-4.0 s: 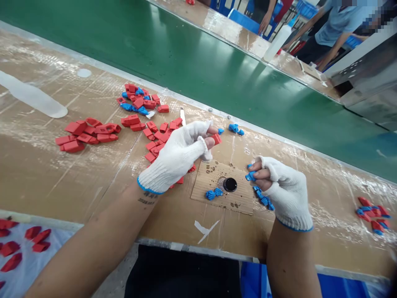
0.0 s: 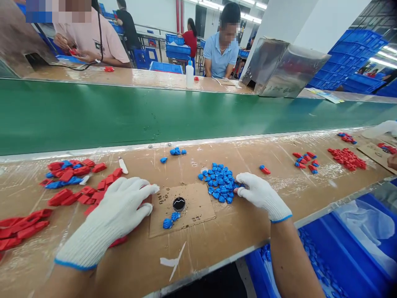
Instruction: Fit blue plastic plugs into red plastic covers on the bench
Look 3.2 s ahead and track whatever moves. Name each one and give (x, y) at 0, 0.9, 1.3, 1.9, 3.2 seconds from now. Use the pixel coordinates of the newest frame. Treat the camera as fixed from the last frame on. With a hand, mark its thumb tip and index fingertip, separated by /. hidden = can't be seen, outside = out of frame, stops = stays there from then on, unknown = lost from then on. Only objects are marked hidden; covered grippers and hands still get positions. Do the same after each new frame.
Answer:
red plastic cover: (146, 199) (170, 165) (175, 165) (169, 174) (182, 197)
blue plastic plug: hidden (165, 207) (159, 209) (170, 184) (154, 193)
left hand: (146, 200)/(156, 191) (141, 181)/(153, 166) (143, 182)/(151, 166) (150, 184)/(138, 182) (169, 200)/(163, 201)
right hand: (237, 189)/(240, 189) (190, 201)/(181, 203) (185, 202)/(179, 201) (185, 185)/(186, 184) (168, 195)/(178, 210)

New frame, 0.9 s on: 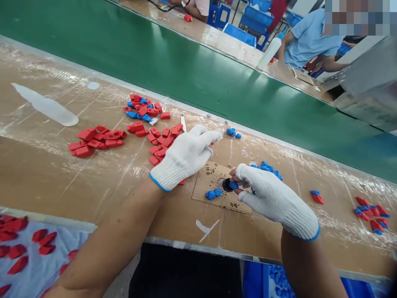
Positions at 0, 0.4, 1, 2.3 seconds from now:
red plastic cover: (212, 142) (216, 144) (210, 151) (213, 177)
blue plastic plug: (234, 185) (226, 184) (264, 169) (274, 175)
left hand: (203, 147)/(218, 137) (206, 149)/(219, 137) (227, 156)/(216, 148) (246, 183)/(235, 180)
right hand: (244, 189)/(239, 188) (240, 188)/(238, 185) (255, 174)/(262, 175) (249, 178)/(254, 198)

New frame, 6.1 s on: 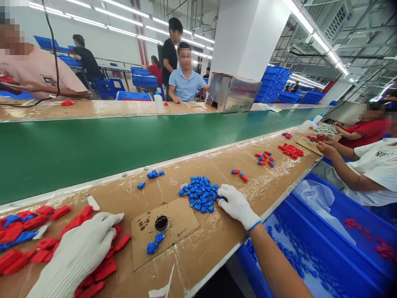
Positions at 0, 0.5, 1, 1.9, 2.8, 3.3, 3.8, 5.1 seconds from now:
red plastic cover: hidden hidden hidden (94, 213) (119, 216) (99, 215) (103, 210) (143, 220)
blue plastic plug: hidden hidden hidden (161, 217) (170, 193) (156, 223) (166, 203) (154, 216)
right hand: (222, 200)/(219, 200) (215, 196)/(213, 193) (202, 191)/(198, 190) (168, 212)/(164, 220) (167, 195)/(177, 192) (164, 219)/(163, 223) (166, 206)/(171, 201) (156, 217)/(164, 221)

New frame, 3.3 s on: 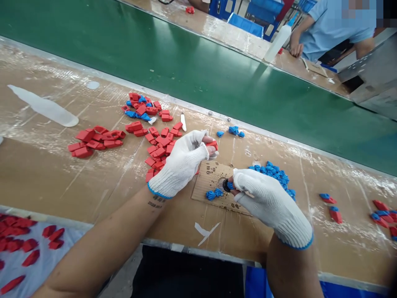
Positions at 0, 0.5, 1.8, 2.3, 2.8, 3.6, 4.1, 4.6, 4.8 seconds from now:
red plastic cover: (212, 146) (217, 145) (226, 183) (325, 185) (317, 195) (334, 210) (345, 221) stops
blue plastic plug: (231, 185) (251, 177) (234, 184) (343, 191) hidden hidden (346, 215) stops
red plastic cover: hidden hidden hidden hidden (195, 167) (202, 145) (208, 151) stops
blue plastic plug: hidden hidden hidden hidden hidden (315, 192) (281, 188) (243, 183) (239, 185)
left hand: (219, 149)/(210, 141) (225, 147)/(220, 142) (230, 185)/(233, 192) (210, 147)/(204, 146) (192, 167)/(197, 166) (201, 150)/(205, 140) (203, 156)/(214, 147) (203, 153)/(215, 143) (203, 152)/(215, 144)
right hand: (239, 188)/(245, 197) (251, 180)/(264, 182) (243, 186)/(253, 199) outside/(333, 185) (314, 193)/(320, 195) (305, 190)/(304, 191) (266, 187)/(256, 181) (248, 187)/(250, 197) (245, 187)/(247, 194)

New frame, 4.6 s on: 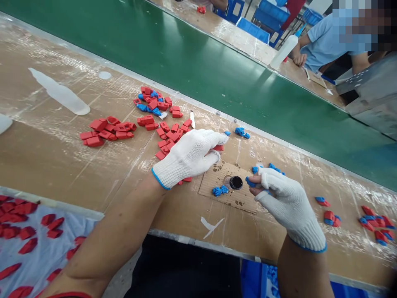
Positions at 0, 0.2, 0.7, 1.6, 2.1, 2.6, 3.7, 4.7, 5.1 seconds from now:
red plastic cover: (218, 147) (219, 148) (220, 148) (231, 168) (229, 175) (236, 180) (233, 185) (229, 183) (280, 198)
blue plastic plug: (251, 181) (246, 183) (237, 183) (273, 171) (260, 178) (266, 178) (256, 187) (262, 192) (288, 202)
left hand: (213, 150)/(226, 142) (214, 150)/(226, 143) (215, 149)/(226, 144) (238, 172)/(235, 171) (243, 178)/(232, 176) (256, 175)/(238, 190) (261, 181)/(237, 195) (230, 169)/(227, 164) (198, 156)/(200, 153)
right hand: (255, 185)/(257, 194) (251, 185)/(254, 191) (243, 183)/(245, 189) (278, 172)/(271, 167) (257, 180)/(263, 173) (266, 180)/(268, 175) (256, 184)/(259, 197) (256, 198)/(264, 200) (349, 215)/(349, 213)

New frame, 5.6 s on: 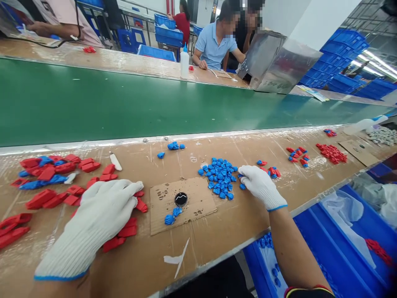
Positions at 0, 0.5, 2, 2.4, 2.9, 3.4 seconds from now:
blue plastic plug: (245, 183) (263, 176) stops
red plastic cover: (141, 206) (143, 208) (138, 185) (133, 183) stops
blue plastic plug: hidden (207, 189) (186, 182) (178, 201) (178, 201) (183, 193)
left hand: (129, 193)/(138, 191) (131, 207)/(144, 205) (137, 187)/(125, 197) (133, 183)/(123, 192) stops
right hand: (244, 179)/(245, 181) (211, 192)/(210, 200) (188, 186)/(186, 186) (184, 198)/(185, 202) (185, 198)/(182, 202) (187, 193)/(190, 193)

